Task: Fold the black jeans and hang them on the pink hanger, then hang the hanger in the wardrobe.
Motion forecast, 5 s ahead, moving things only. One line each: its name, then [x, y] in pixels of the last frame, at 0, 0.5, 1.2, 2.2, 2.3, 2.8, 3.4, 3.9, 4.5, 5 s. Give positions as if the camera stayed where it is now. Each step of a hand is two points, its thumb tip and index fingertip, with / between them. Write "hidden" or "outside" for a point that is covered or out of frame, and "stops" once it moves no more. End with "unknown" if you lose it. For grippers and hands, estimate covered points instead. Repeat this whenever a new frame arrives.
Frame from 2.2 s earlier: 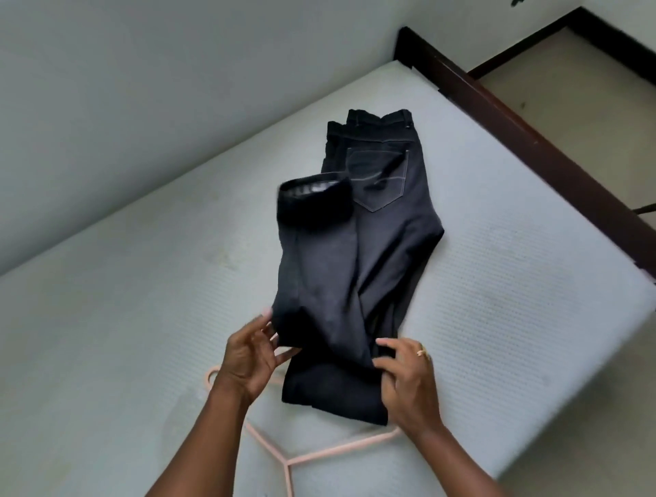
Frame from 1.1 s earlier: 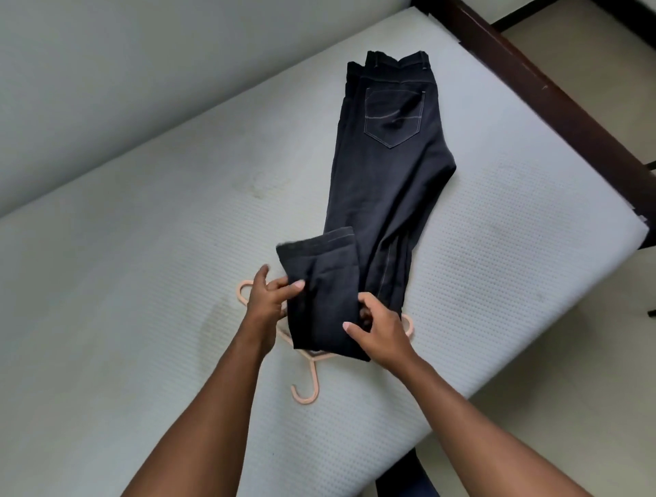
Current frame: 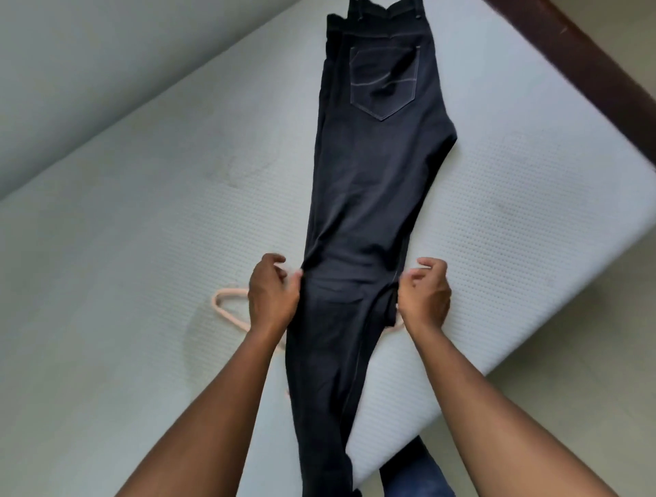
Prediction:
black jeans: [359, 220] [360, 234] [358, 238] [360, 202] [359, 203] [360, 211] [361, 179] hidden hidden hidden
pink plastic hanger: [244, 313] [230, 375] [251, 387] [225, 413] [226, 409] [256, 380] hidden hidden hidden hidden
left hand: [296, 271]/[283, 263] [273, 342]/[269, 351] [307, 352]/[317, 353] [292, 320]/[303, 336] [290, 321]/[302, 335] [288, 318]/[311, 320] [316, 299]/[308, 276] unknown
right hand: [408, 274]/[418, 265] [335, 405]/[348, 411] [355, 379]/[358, 363] [335, 339]/[332, 352] [332, 348]/[336, 364] [323, 367]/[325, 361] [399, 102]/[371, 116] unknown

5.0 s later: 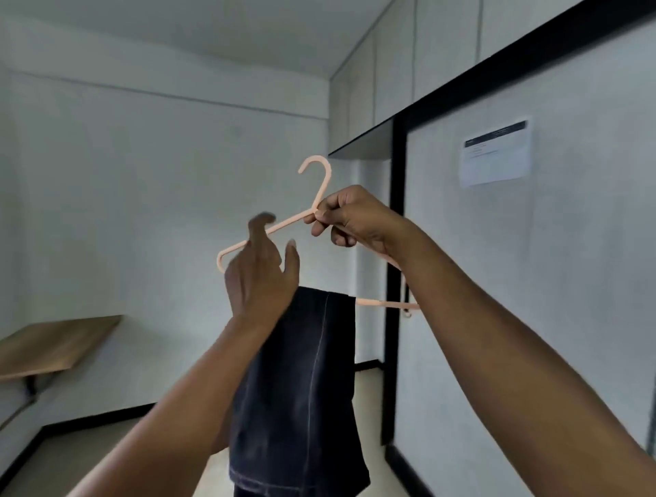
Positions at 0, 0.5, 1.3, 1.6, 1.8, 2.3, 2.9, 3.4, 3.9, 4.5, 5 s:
black jeans: [302, 395] [633, 346] outside hidden hidden hidden hidden hidden hidden hidden hidden
pink plastic hanger: [316, 231] [642, 214] hidden hidden hidden hidden hidden hidden hidden hidden hidden
left hand: [286, 243]/[271, 224] [585, 211]/[580, 227] outside unknown
right hand: [319, 217]/[311, 226] outside unknown

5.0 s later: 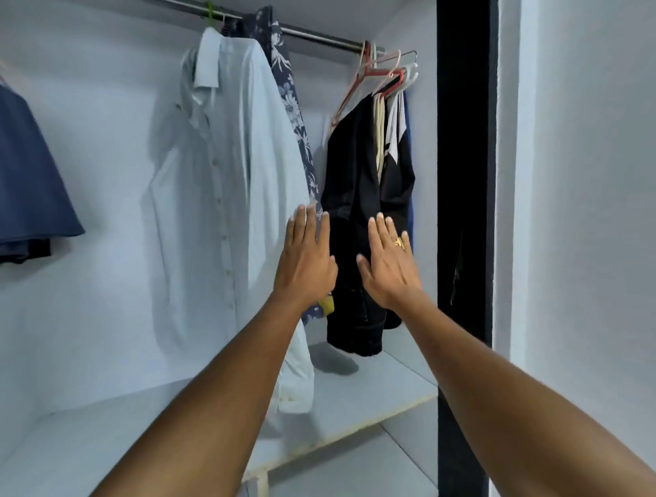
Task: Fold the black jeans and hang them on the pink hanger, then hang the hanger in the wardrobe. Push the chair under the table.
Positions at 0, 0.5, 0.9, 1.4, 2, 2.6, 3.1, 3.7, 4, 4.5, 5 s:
left hand: [332, 255]/[321, 212] [286, 470]/[251, 401] outside unknown
right hand: [363, 254]/[378, 220] [301, 476]/[316, 405] outside unknown

